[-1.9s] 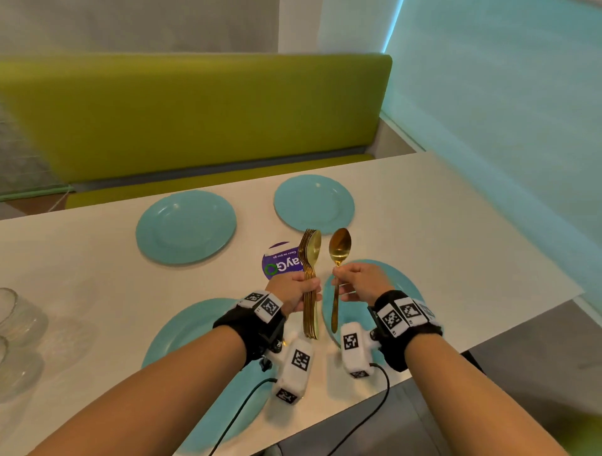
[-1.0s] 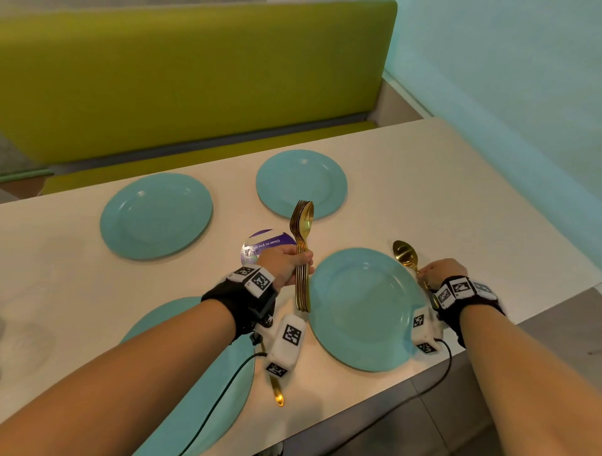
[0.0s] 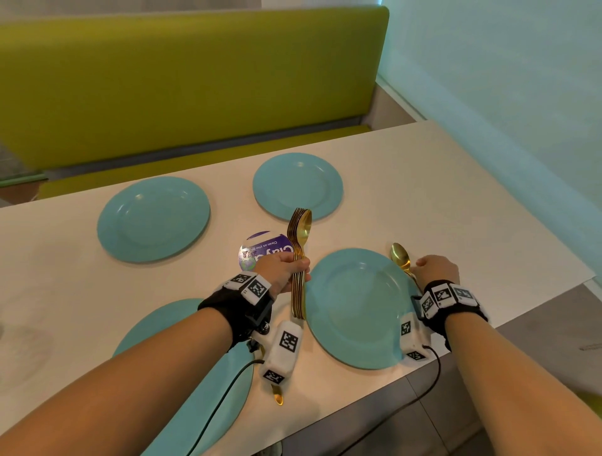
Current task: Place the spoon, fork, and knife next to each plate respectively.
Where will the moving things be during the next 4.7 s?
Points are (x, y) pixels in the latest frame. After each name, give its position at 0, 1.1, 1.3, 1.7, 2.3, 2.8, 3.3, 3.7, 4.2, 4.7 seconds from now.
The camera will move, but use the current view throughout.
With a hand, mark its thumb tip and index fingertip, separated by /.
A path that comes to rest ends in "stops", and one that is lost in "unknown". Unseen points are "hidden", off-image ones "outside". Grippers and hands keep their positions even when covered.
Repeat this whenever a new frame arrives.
bunch of gold forks and spoons: (298, 261) (211, 251) (208, 220) (220, 198) (228, 193) (229, 194) (229, 197) (228, 198) (204, 223) (125, 230)
gold spoon: hidden (247, 250) (295, 201) (347, 176) (345, 181) stops
left hand: (307, 259)/(308, 261) (227, 241)/(223, 253) (216, 210)/(219, 220) (227, 188)/(232, 196) (235, 183)/(238, 190) (236, 184)/(239, 192) (233, 187)/(239, 193) (231, 199)/(236, 196) (216, 226)/(220, 228) (130, 224)/(139, 228)
right hand: (414, 268)/(417, 270) (248, 249)/(248, 252) (302, 203)/(302, 206) (347, 174)/(358, 180) (347, 188)/(351, 191) (342, 180)/(349, 188) (343, 173)/(345, 181) (247, 186)/(242, 188) (218, 224)/(218, 228) (220, 214)/(222, 217)

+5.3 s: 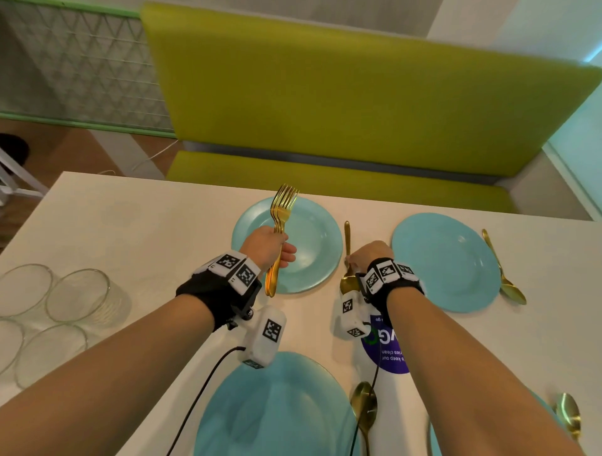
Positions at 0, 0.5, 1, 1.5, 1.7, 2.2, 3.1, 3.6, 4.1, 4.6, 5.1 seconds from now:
bunch of gold forks and spoons: (277, 239) (277, 239) (278, 244) (286, 249) (297, 254) (305, 253) (297, 247) (299, 251) (297, 266) (204, 313) (120, 271)
gold fork: hidden hidden hidden hidden (312, 255) (354, 260) (381, 257) (385, 253) stops
gold fork: hidden hidden hidden hidden hidden hidden hidden hidden hidden (232, 314) (219, 291)
left hand: (284, 233)/(286, 236) (284, 232)/(286, 236) (285, 238)/(287, 241) (288, 251)/(295, 249) (305, 261)/(308, 256) (313, 247)/(315, 252) (301, 240)/(305, 242) (304, 245)/(308, 245) (303, 262)/(309, 266) (221, 324)/(226, 329) (123, 268)/(141, 271)
right hand: (346, 259)/(362, 270) (346, 255)/(361, 264) (348, 252)/(349, 249) (344, 236)/(348, 242) (322, 248)/(317, 242) (362, 258)/(359, 260) (380, 260)/(394, 267) (382, 252)/(399, 262) (344, 253)/(356, 257) (233, 317)/(230, 312) (222, 293)/(227, 299)

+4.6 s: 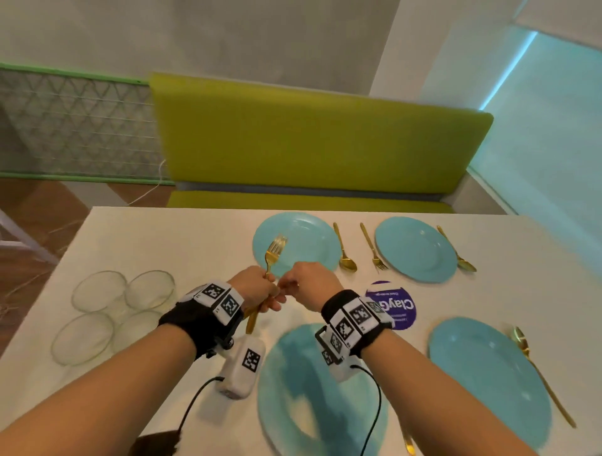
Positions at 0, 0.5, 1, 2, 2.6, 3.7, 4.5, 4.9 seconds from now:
bunch of gold forks and spoons: (263, 284) (188, 266) (196, 246) (202, 242) (215, 259) hidden hidden hidden
gold fork: (281, 285) (259, 280) (247, 269) (248, 248) stops
gold fork: hidden hidden hidden hidden hidden (325, 345) (350, 343) (347, 346)
left hand: (275, 292)/(282, 293) (194, 260)/(202, 266) (200, 243)/(206, 244) (206, 236)/(209, 238) (216, 262)/(225, 255) (332, 354)/(333, 341) (358, 346)/(355, 338) (356, 347)/(352, 340)
right hand: (284, 286)/(277, 286) (262, 280)/(265, 287) (255, 255)/(257, 261) (247, 246)/(258, 251) (217, 245)/(228, 260) (420, 385)/(420, 388) (420, 381)/(433, 390) (423, 378)/(445, 384)

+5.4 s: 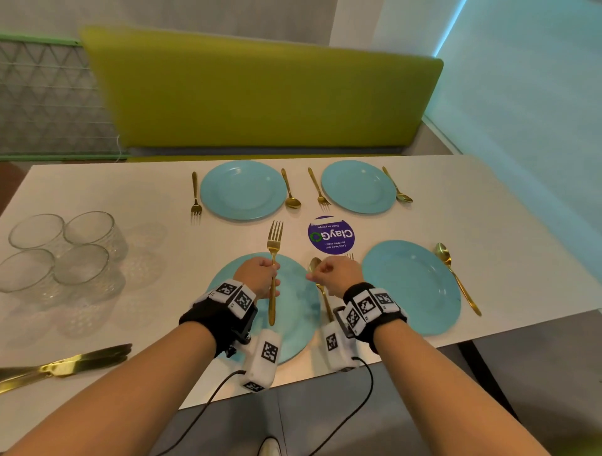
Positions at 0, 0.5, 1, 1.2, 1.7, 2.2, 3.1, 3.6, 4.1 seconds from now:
gold fork: (273, 272) (216, 307) (190, 321) (190, 320) (196, 314) (201, 315) (200, 310) stops
bunch of gold knives: (55, 369) (55, 369) (55, 369) (55, 369) (55, 369) (55, 369) (51, 366) (85, 335) (127, 322)
left hand: (276, 265)/(278, 267) (213, 298)/(220, 301) (123, 301)/(124, 306) (115, 305)/(107, 310) (100, 315)/(84, 319) (98, 316)/(105, 316) (30, 366)/(48, 359) (81, 352)/(84, 352) (127, 337)/(136, 336)
right hand: (306, 274)/(317, 277) (214, 314)/(216, 327) (177, 328)/(198, 328) (178, 329)/(201, 327) (191, 323)/(212, 320) (195, 320)/(218, 318) (163, 342)/(188, 335) (124, 340)/(141, 344) (137, 325)/(136, 332)

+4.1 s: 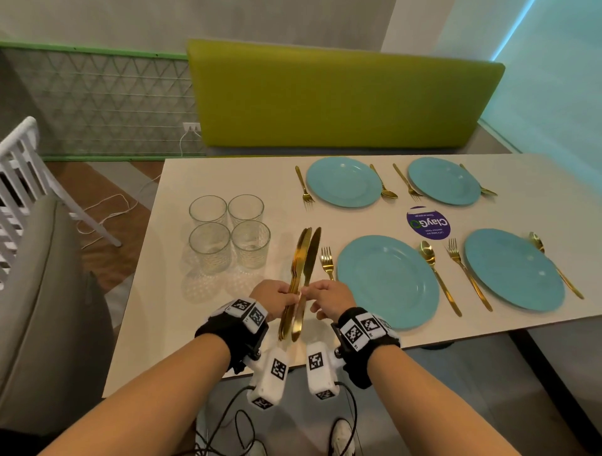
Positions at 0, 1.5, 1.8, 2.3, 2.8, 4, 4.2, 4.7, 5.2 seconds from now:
bunch of gold knives: (295, 284) (284, 274) (284, 276) (304, 267) (380, 251) (437, 224) (439, 224) (438, 221) hidden
gold knife: (306, 284) (325, 285) (325, 286) (319, 281) stops
gold knife: hidden hidden hidden hidden (389, 259) (449, 276) (449, 276) (447, 264) (447, 264)
left hand: (296, 296)/(299, 297) (285, 287)/(287, 286) (284, 287)/(286, 287) (307, 283)/(311, 284) (384, 268)/(387, 273) (433, 240)/(436, 239) (436, 239)/(437, 239) (433, 238)/(436, 238) (403, 206)/(406, 207)
right hand: (302, 287)/(303, 293) (322, 287)/(345, 292) (322, 286)/(346, 293) (335, 273)/(352, 281) (385, 262)/(389, 269) (452, 276)/(460, 279) (452, 276)/(460, 279) (446, 242)/(443, 239) (406, 203)/(398, 205)

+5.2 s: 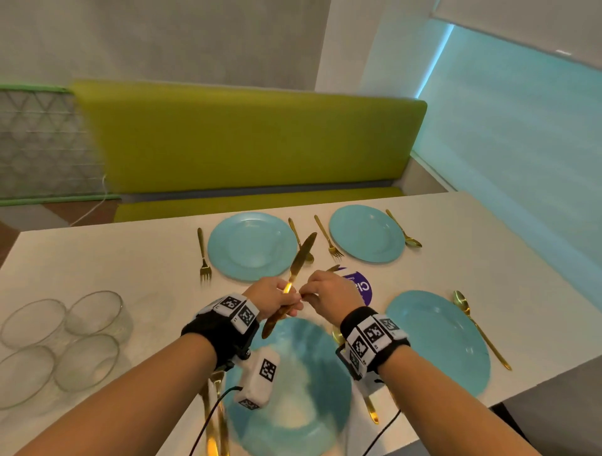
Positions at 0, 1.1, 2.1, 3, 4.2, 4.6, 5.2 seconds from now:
gold knife: (307, 292) (322, 243) (322, 241) (323, 245) stops
gold knife: (289, 285) (236, 229) (236, 231) (213, 273) (192, 269) (192, 261) (196, 262)
left hand: (299, 293)/(299, 297) (239, 228)/(243, 231) (240, 232)/(243, 234) (216, 278)/(210, 266) (109, 243)/(114, 241) stops
right hand: (301, 289)/(297, 288) (320, 234)/(326, 240) (311, 234)/(323, 237) (216, 271)/(211, 273) (190, 261)/(201, 258) (194, 252)/(192, 259) (198, 249)/(205, 248)

